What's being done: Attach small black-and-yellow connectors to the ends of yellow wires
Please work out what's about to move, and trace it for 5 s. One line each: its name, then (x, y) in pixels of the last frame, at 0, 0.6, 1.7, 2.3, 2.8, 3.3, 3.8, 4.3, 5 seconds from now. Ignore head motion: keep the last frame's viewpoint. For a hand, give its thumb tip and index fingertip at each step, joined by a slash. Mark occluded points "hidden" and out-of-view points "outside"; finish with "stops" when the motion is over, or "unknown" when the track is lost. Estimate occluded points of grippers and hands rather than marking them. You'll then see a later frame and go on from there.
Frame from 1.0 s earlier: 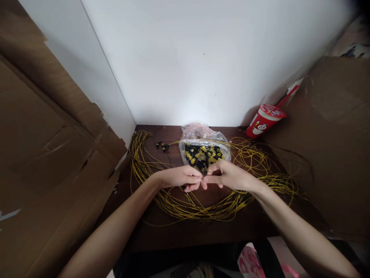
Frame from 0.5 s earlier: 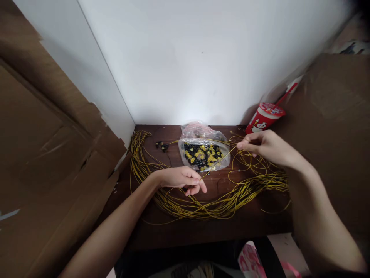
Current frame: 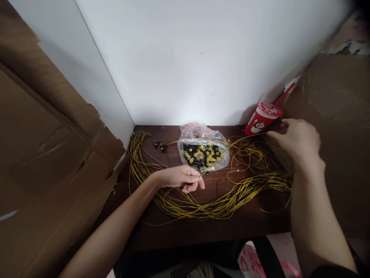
single yellow wire: (228, 149) (197, 174) (217, 149) (201, 164) (195, 163) (195, 163) (196, 158) (200, 154) (197, 156)
left hand: (203, 180)/(202, 191) (202, 179)/(203, 187) (202, 175)/(201, 184) (201, 168)/(203, 176) (193, 166)/(192, 173) (194, 163)/(190, 171) (193, 156)/(192, 167) (192, 154)/(194, 161) (195, 156)/(194, 165)
right hand: (268, 133)/(279, 124) (194, 169)/(200, 175) (243, 133)/(242, 139) (204, 163)/(201, 164) (199, 165)/(197, 166) (197, 165)/(198, 167) (202, 160)/(196, 159) (207, 153)/(203, 153) (201, 158)/(197, 159)

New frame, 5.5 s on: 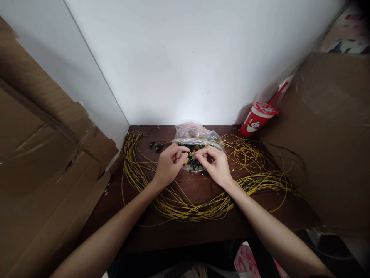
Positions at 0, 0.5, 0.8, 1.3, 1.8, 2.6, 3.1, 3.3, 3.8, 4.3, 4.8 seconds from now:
small black-and-yellow connector: hidden hidden hidden hidden hidden (191, 163) (184, 155) (184, 154) (187, 157) stops
left hand: (187, 154)/(190, 152) (188, 155)/(190, 156) (189, 155)/(190, 156) (190, 156)/(191, 160) (192, 160)/(192, 162) (192, 164)/(192, 163) (190, 155)/(191, 153) (191, 156)/(190, 154) (193, 159)/(191, 157) (193, 160)/(194, 158) (194, 161)/(195, 160)

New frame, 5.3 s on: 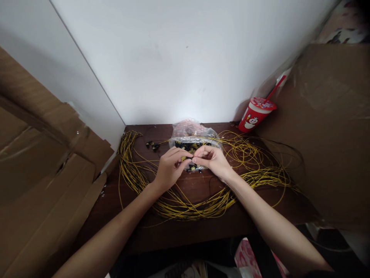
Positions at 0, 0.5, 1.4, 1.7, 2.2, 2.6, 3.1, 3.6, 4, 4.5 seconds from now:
right hand: (191, 161)/(195, 157) (193, 157)/(191, 157) (192, 158)/(198, 156) (192, 159)/(198, 157) (193, 157)/(196, 155) (199, 153)/(200, 155) (197, 153)/(199, 154) (197, 153)/(198, 155) (196, 151)/(198, 154) (192, 154)/(195, 157)

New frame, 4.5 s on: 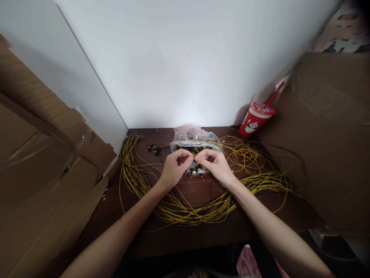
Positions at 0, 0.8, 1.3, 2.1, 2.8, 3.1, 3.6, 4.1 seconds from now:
small black-and-yellow connector: (184, 159) (183, 161) (182, 161) (189, 157) (187, 156) (188, 158) stops
left hand: (193, 158)/(193, 159) (192, 158)/(193, 159) (189, 154)/(188, 154) (193, 156)/(190, 156) (190, 153)/(190, 153) (191, 153)/(193, 154) (196, 163)/(196, 148) (195, 164)/(188, 138)
right hand: (194, 158)/(197, 161) (194, 159)/(196, 160) (196, 158)/(197, 160) (194, 158)/(196, 161) (193, 160)/(193, 162) (193, 164)/(189, 165) (196, 157)/(195, 158) (197, 160)/(192, 161)

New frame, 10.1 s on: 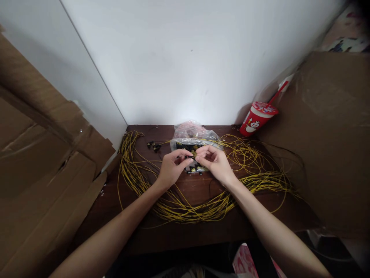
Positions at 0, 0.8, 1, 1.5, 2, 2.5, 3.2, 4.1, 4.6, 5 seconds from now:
right hand: (194, 158)/(197, 153) (195, 159)/(196, 158) (194, 157)/(194, 159) (193, 159)/(194, 161) (195, 161)/(197, 162) stops

